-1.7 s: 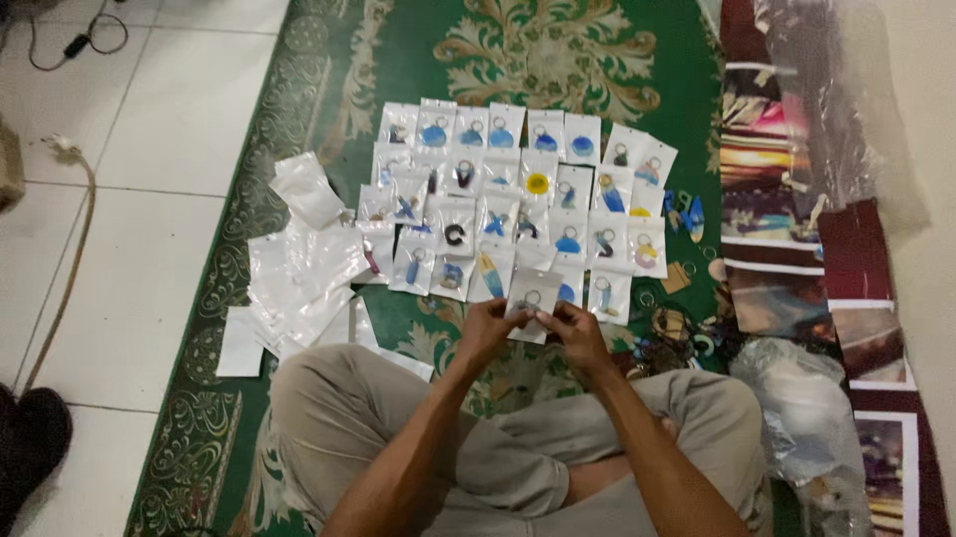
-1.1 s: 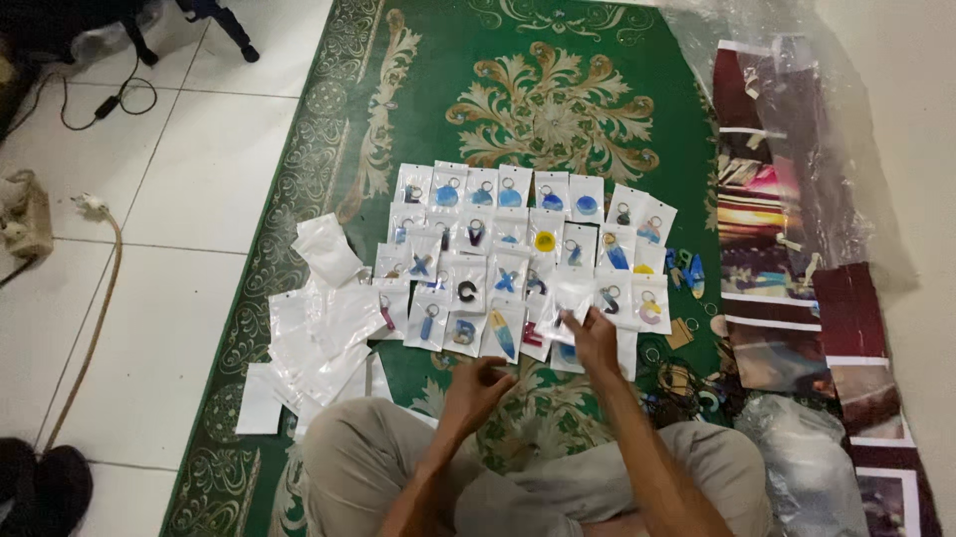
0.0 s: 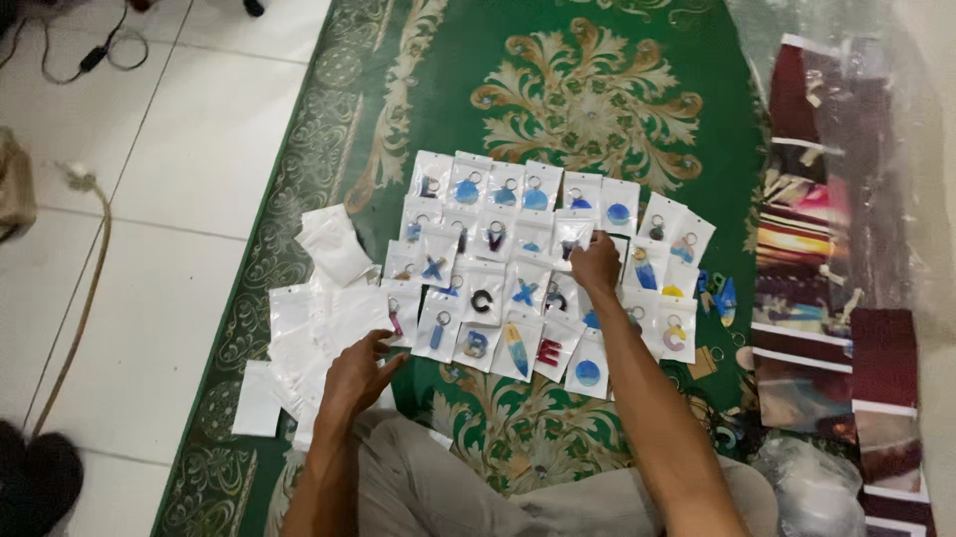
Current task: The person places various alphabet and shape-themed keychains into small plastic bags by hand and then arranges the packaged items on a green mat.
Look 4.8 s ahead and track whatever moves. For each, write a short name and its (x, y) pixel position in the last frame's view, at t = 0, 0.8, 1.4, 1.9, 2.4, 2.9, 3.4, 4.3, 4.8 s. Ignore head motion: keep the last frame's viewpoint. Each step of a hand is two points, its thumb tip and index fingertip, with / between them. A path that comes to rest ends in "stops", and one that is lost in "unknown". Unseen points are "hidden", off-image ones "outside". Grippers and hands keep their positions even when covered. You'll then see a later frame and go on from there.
small white plastic bag: (357, 313) (354, 313) (363, 313) (540, 322) (593, 336) (560, 369) (574, 364) (575, 369) (585, 378)
left hand: (405, 357)/(391, 336) (343, 338)/(325, 309) (352, 330)/(344, 324) (555, 341)/(534, 347) (612, 365)/(591, 348) (639, 383)/(568, 375) (620, 376)/(605, 341) (616, 356)/(622, 363) (619, 388)/(614, 369)
right hand: (576, 250)/(585, 242) (366, 331)/(389, 317) (409, 335)/(414, 334) (578, 360)/(573, 367) (630, 379)/(633, 387) (607, 398)/(608, 408) (615, 394)/(607, 410) (588, 427)/(585, 408) (584, 433)/(595, 406)

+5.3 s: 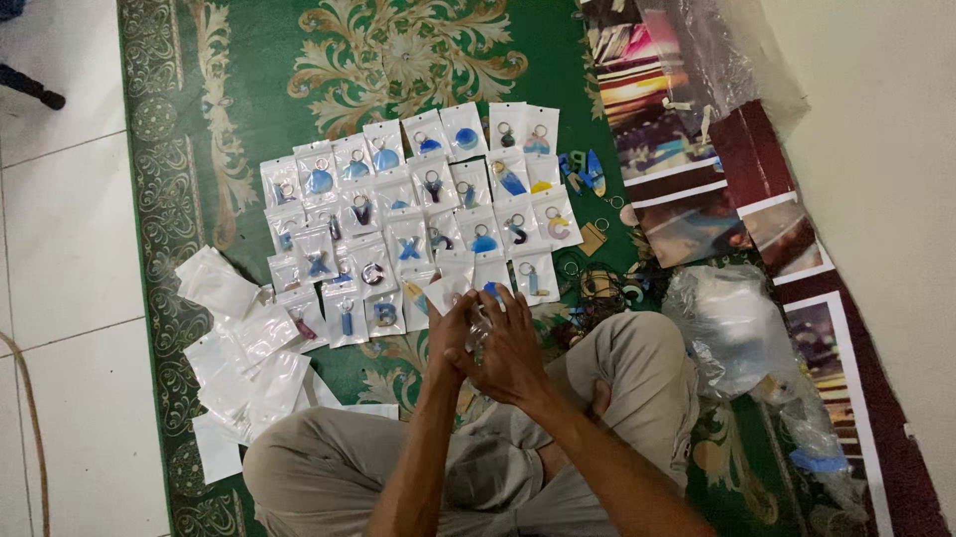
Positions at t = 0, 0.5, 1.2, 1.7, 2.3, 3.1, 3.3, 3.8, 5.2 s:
small white plastic bag: (453, 292) (457, 297) (473, 292) (444, 298) (440, 342) (446, 296) (445, 293) (417, 303) (412, 308)
blue letter T keychain: (578, 161) (578, 161) (578, 161) (578, 161) (578, 161) (553, 214) (497, 271) (459, 300) (468, 308)
left hand: (480, 282)/(444, 279) (479, 296)/(485, 302) (510, 286)/(491, 289) (466, 294)/(463, 289) (455, 340)/(454, 335) (470, 297)/(465, 283) (474, 287)/(464, 278) (451, 300)/(435, 285) (452, 311)/(435, 288)
right hand: (439, 355)/(469, 320) (453, 355)/(473, 317) (468, 349)/(484, 321) (523, 320)/(514, 318) (598, 197)/(606, 196) (548, 229)/(556, 225) (495, 285)/(504, 279) (462, 315)/(468, 313) (481, 326)/(475, 322)

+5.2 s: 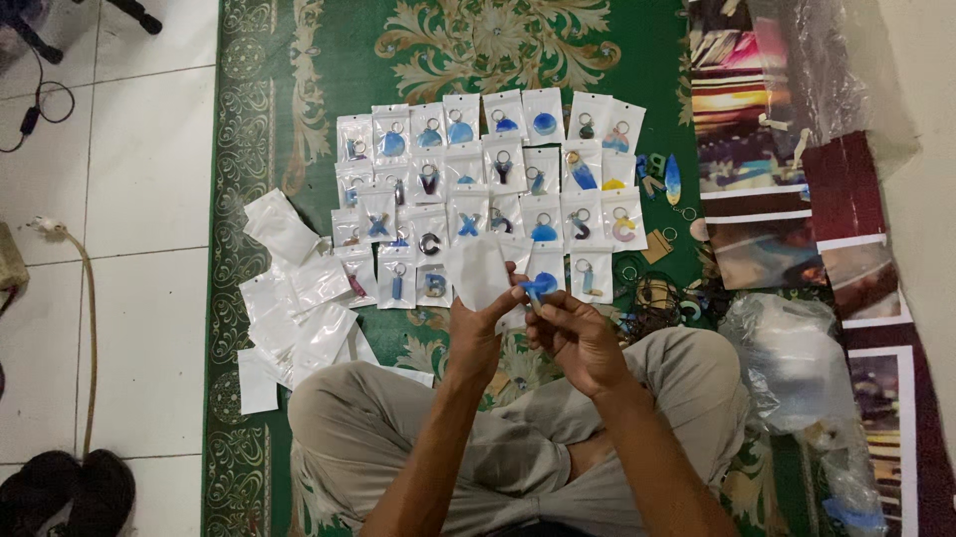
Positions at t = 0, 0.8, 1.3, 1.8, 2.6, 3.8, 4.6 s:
blue letter T keychain: (532, 289) (527, 291) (534, 297) (520, 302) (528, 310) stops
left hand: (525, 288)/(508, 263) (517, 297)/(500, 277) (528, 303)/(512, 279) (517, 296)/(514, 272) (524, 310)/(512, 270) (525, 312)/(510, 277) (531, 317)/(516, 279)
right hand: (546, 309)/(541, 303) (537, 316)/(539, 310) (544, 309)/(539, 310) (532, 323)/(527, 312) (538, 326)/(523, 306) stops

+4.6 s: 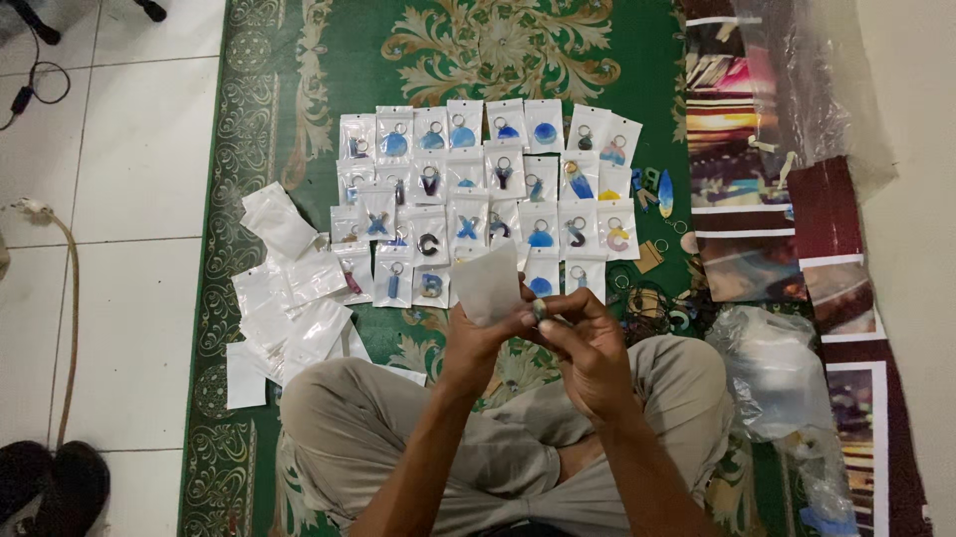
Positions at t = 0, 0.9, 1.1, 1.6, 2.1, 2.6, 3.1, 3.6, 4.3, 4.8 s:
small white plastic bag: (488, 288) (505, 305) (493, 295) (492, 300) (501, 304) (495, 299) (481, 291) (453, 286) (464, 293) (456, 300)
blue letter T keychain: (538, 309) (539, 314) (533, 302) (541, 317) (538, 314) (541, 322) (535, 316) (523, 320) (517, 321) (511, 324)
left hand: (533, 315)/(519, 278) (532, 317)/(525, 290) (534, 312)/(525, 287) (540, 317)/(529, 287) (533, 326)/(529, 299) (536, 323)/(525, 299) (509, 301)/(506, 274) (473, 277)/(472, 255) (509, 296)/(496, 267) (502, 304)/(488, 280)
right hand: (543, 323)/(547, 314) (543, 321)/(536, 304) (548, 323)/(538, 310) (561, 321)/(553, 314) (548, 316)/(546, 318) (560, 317)/(550, 321) (547, 314)/(546, 313) (535, 327)/(529, 314) (515, 333)/(516, 333) (508, 340)/(511, 348)

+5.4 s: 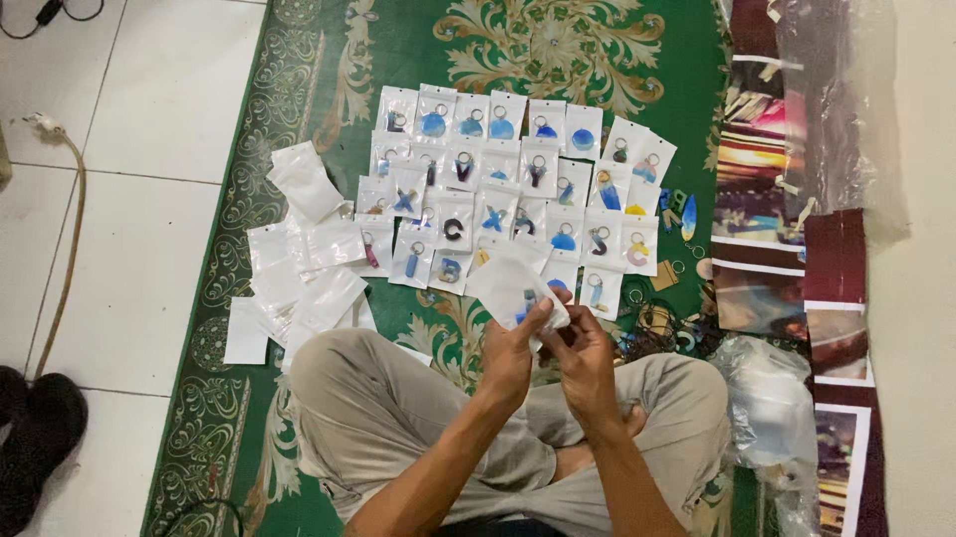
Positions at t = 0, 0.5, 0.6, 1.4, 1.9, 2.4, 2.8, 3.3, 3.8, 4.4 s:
small white plastic bag: (515, 295) (527, 306) (529, 305) (536, 308) (526, 302) (557, 314) (551, 304) (551, 309) (543, 331) (524, 287)
blue letter T keychain: (527, 307) (529, 311) (530, 310) (533, 303) (516, 298) (556, 323) (550, 314) (550, 325) (543, 342) (524, 297)
left hand: (553, 307)/(555, 294) (560, 305)/(565, 292) (552, 303)/(560, 295) (541, 310)/(532, 351) (534, 305)/(519, 282) (573, 344)/(560, 314) (572, 332)/(557, 294) (550, 277)/(560, 283) (538, 303)/(536, 308) (444, 266)/(451, 269)
right hand: (541, 322)/(549, 321) (553, 314)/(544, 323) (552, 315)/(543, 319) (553, 314)/(546, 322) (565, 313)/(564, 325) (588, 273)/(585, 277) (590, 270)/(588, 286) (585, 276)/(589, 300) (550, 290)/(553, 306) (538, 251)/(546, 283)

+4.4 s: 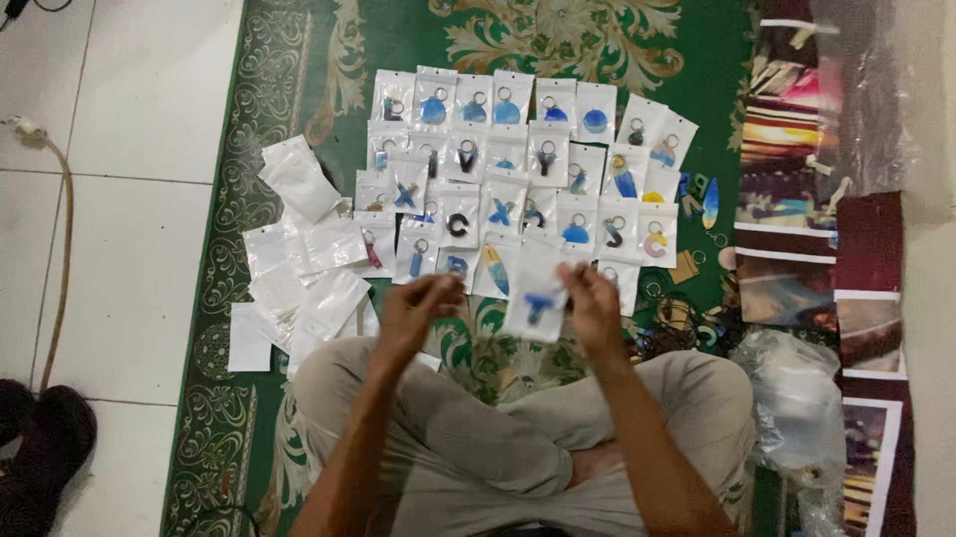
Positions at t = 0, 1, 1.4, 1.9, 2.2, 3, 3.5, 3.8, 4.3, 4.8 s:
small white plastic bag: (538, 295) (546, 207) stops
blue letter T keychain: (538, 306) (546, 210) stops
small white plastic bag: (336, 245) (336, 245) (325, 229) (338, 195) (432, 228) (559, 318) (581, 324) (559, 333) (573, 325) (541, 347)
left hand: (451, 278)/(459, 278) (357, 245)/(340, 237) (343, 251)/(311, 225) (343, 228)/(295, 212) (399, 218)/(395, 206) (576, 330)/(556, 286) (582, 350)/(579, 344) (567, 358)/(568, 343) (585, 389)/(610, 342) (573, 388)/(602, 350)
right hand: (553, 260)/(562, 294) (380, 199)/(391, 187) (314, 204)/(334, 192) (351, 218)/(364, 213) (445, 249)/(459, 251) (597, 331)/(591, 336) (576, 362)/(584, 364) (579, 350)/(586, 357) (606, 347)/(593, 337) (595, 369)/(587, 369)

